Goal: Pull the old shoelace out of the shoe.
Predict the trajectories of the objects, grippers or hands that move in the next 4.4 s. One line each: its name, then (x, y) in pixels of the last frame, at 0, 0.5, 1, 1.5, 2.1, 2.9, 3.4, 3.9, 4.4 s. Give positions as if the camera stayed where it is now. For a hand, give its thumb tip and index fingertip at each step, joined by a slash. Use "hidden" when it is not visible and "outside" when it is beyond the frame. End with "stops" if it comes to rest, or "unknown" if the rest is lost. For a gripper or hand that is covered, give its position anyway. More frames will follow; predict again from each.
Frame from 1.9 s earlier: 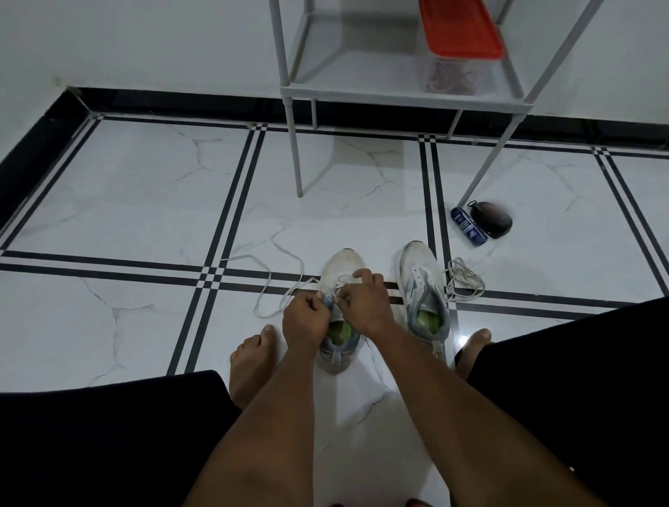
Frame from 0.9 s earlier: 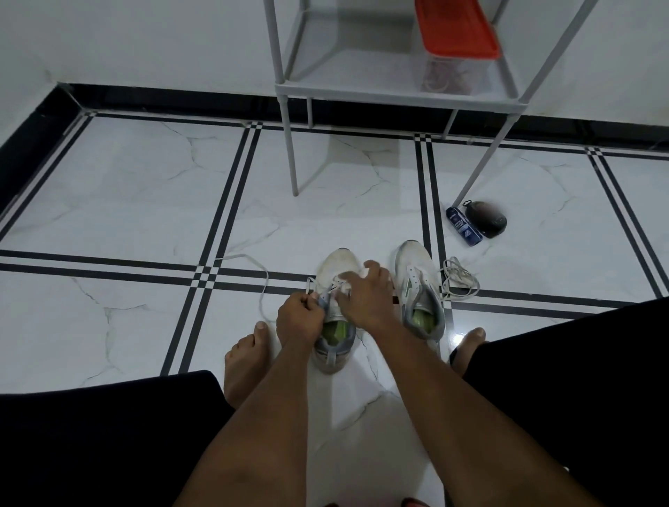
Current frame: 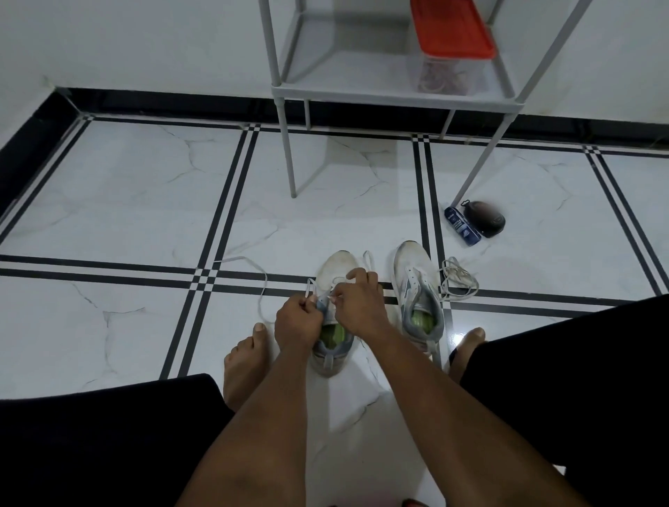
white sneaker with green insole: (332, 313) (335, 313) (339, 312) (342, 313) (341, 317) (346, 318) (338, 316) stops
old white shoelace: (334, 286) (338, 286) (338, 286) (337, 284) (342, 291) (338, 287) (316, 288) (290, 271) (306, 291)
left hand: (311, 298)/(311, 310) (312, 298)/(312, 308) (314, 295)/(311, 288) (315, 275)/(311, 281) (342, 293)/(339, 291) (343, 295)/(339, 295) (313, 279)/(297, 270) (280, 268)/(272, 271) (319, 298)/(323, 298)
right hand: (337, 300)/(332, 295) (336, 298)/(368, 280) (359, 297)/(364, 312) (358, 302)/(362, 310) (358, 305)/(362, 316) (359, 306)/(363, 317) (360, 310)/(363, 318) (362, 312)/(364, 317) (362, 307)/(361, 285)

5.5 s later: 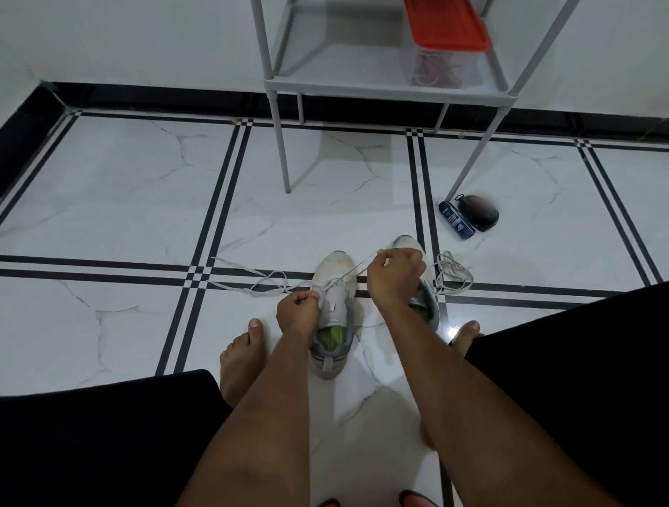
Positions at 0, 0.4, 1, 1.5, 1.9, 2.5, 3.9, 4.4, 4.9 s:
old white shoelace: (334, 280) (325, 289) (337, 283) (323, 287) (335, 267) (310, 289) (305, 267) stops
left hand: (314, 295)/(318, 296) (316, 302)/(322, 297) (315, 298)/(319, 297) (316, 298)/(320, 297) (314, 299)/(319, 298) (306, 293)/(310, 291) (279, 241)/(292, 245) (331, 287)/(330, 285) (279, 227)/(283, 234)
right hand: (384, 255)/(382, 258) (332, 298)/(332, 294) (365, 263)/(375, 250) (331, 290)/(332, 284) (348, 251)/(345, 253) (334, 282)/(365, 273) (331, 316)/(361, 289) (332, 323)/(361, 288) (329, 318)/(359, 290)

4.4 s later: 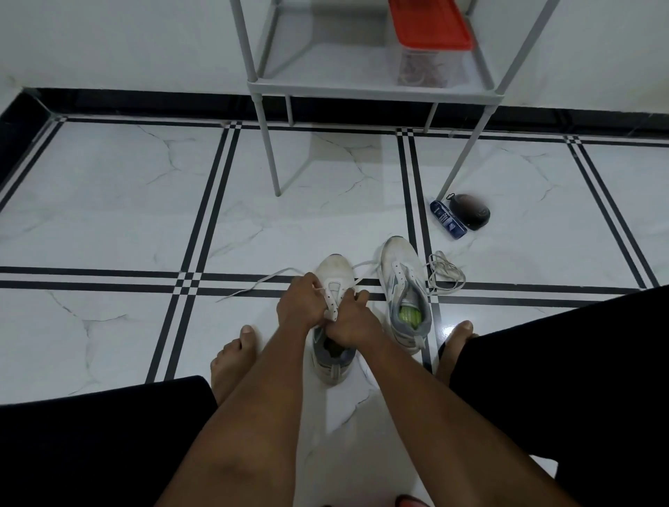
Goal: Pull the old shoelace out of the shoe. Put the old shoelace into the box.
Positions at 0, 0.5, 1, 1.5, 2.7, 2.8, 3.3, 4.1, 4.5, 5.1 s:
white sneaker with green insole: (332, 317) (332, 318) (333, 317) (333, 319) (342, 309) (342, 309) (342, 309) (347, 319) (306, 308) (241, 285)
white sneaker with green insole: (406, 293) (406, 293) (406, 293) (406, 293) (406, 293) (406, 293) (406, 293) (412, 294) (345, 292) (295, 290)
old white shoelace: (298, 274) (295, 274) (301, 270) (285, 271) (350, 218) (373, 222) (438, 246) (482, 248) stops
left hand: (322, 290)/(320, 289) (267, 231)/(271, 238) (307, 265)/(309, 269) (305, 289)/(289, 285) (325, 228)/(318, 221) (357, 246)/(353, 247) (444, 253)/(428, 238) (353, 309)/(347, 277) (318, 294)/(304, 263) (284, 262)/(275, 247)
right hand: (324, 327)/(352, 291) (321, 321)/(350, 292) (321, 323)/(350, 293) (321, 325)/(351, 287) (372, 219)/(363, 222) (391, 213)/(377, 215) (448, 244)/(438, 245) (391, 291)/(405, 291) (329, 288)/(342, 287) (310, 273)/(323, 271)

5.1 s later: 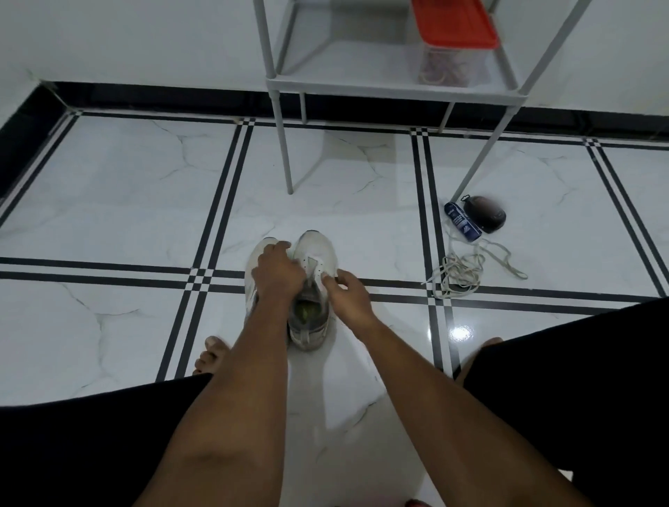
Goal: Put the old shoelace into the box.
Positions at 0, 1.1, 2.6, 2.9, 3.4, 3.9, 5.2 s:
white sneaker with green insole: (258, 284) (296, 273) stops
clear plastic box: (452, 63) (461, 58) (401, 203) (391, 248) (412, 257) (420, 258) (371, 268)
red plastic lid: (454, 22) (458, 13) (421, 154) (367, 234) (360, 227) (373, 257) (364, 270)
left hand: (297, 261)/(288, 246) (472, 64)/(446, 41) (436, 143)/(415, 165) (411, 198)/(396, 214) (361, 207)/(344, 201) (358, 267)/(351, 254) (366, 296)/(353, 301)
right hand: (324, 273)/(336, 271) (461, 63)/(472, 54) (416, 179)/(416, 182) (401, 232)/(403, 235) (425, 249)/(431, 247) (445, 266)/(438, 267) (404, 289)/(403, 273)

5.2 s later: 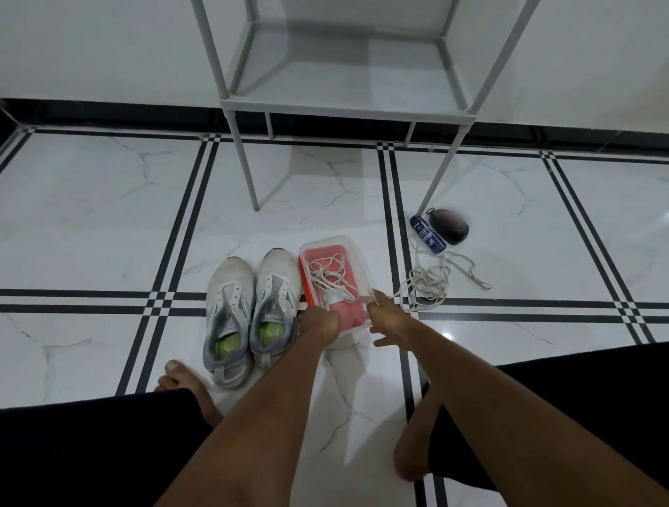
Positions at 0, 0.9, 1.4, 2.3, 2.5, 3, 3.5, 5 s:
old white shoelace: (460, 263) (460, 263) (460, 263) (460, 263) (460, 263) (460, 263) (460, 263) (337, 255)
old white shoelace: (425, 285) (425, 285) (425, 285) (425, 285) (425, 285) (425, 285) (415, 284) (336, 264)
clear plastic box: (337, 284) (349, 267) (348, 266) (345, 255) stops
red plastic lid: (330, 287) (345, 271) (345, 271) (344, 258) stops
bunch of new white shoelaces: (331, 278) (331, 278) (335, 251) (349, 341) (338, 368) (345, 370) (352, 355) (351, 342)
left hand: (332, 314)/(319, 319) (327, 280)/(325, 299) (332, 284)/(343, 293) (322, 296)/(331, 308) (324, 337)/(334, 334) (355, 329)/(359, 324) (352, 328)/(352, 331) (337, 234)/(346, 234)
right hand: (368, 306)/(368, 289) (375, 277)/(390, 280) (327, 290)/(336, 249) (364, 335)/(361, 328) (346, 353)/(342, 346) (374, 312)/(374, 315) (396, 308)/(418, 268) (349, 250)/(356, 234)

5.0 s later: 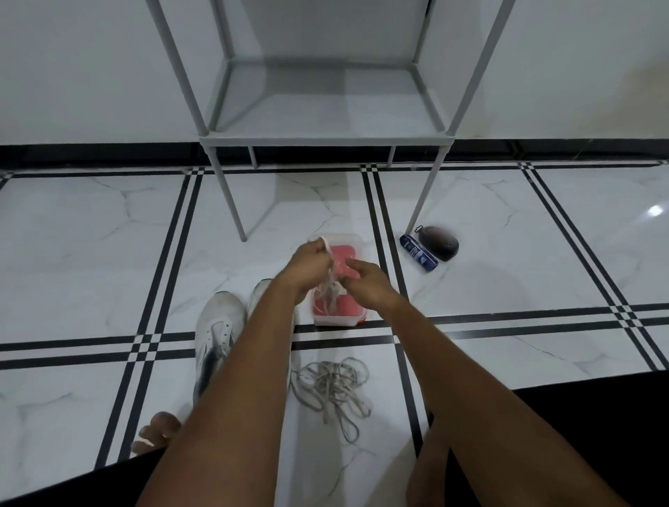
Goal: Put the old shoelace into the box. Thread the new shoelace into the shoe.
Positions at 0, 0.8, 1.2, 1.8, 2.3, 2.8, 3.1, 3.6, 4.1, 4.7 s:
old white shoelace: (328, 282) (353, 281) (353, 281) hidden hidden hidden hidden hidden hidden hidden
old white shoelace: (328, 293) (355, 295) (355, 295) hidden hidden hidden hidden hidden hidden hidden
clear plastic box: (339, 290) (354, 280) (354, 281) (364, 268) (355, 318) (368, 267) (377, 229) (397, 147) (395, 101) (401, 96)
red plastic lid: (339, 284) (324, 283) (315, 269) (338, 274) (353, 277) (352, 275) (377, 218) (398, 86) (396, 53) (404, 47)
left hand: (327, 262)/(335, 262) (325, 305)/(335, 315) (305, 288)/(303, 294) (330, 299)/(326, 296) (329, 299)/(323, 281) (329, 305)/(326, 304) (337, 257)/(335, 250) (356, 107)/(376, 139) (375, 97)/(386, 97) (379, 135)/(383, 135)
right hand: (340, 278)/(346, 259) (387, 307)/(381, 320) (384, 309)/(383, 325) (364, 293)/(380, 282) (383, 303)/(386, 298) (381, 303)/(375, 302) (397, 266)/(393, 253) (440, 128)/(426, 132) (418, 117)/(410, 110) (389, 138)/(382, 140)

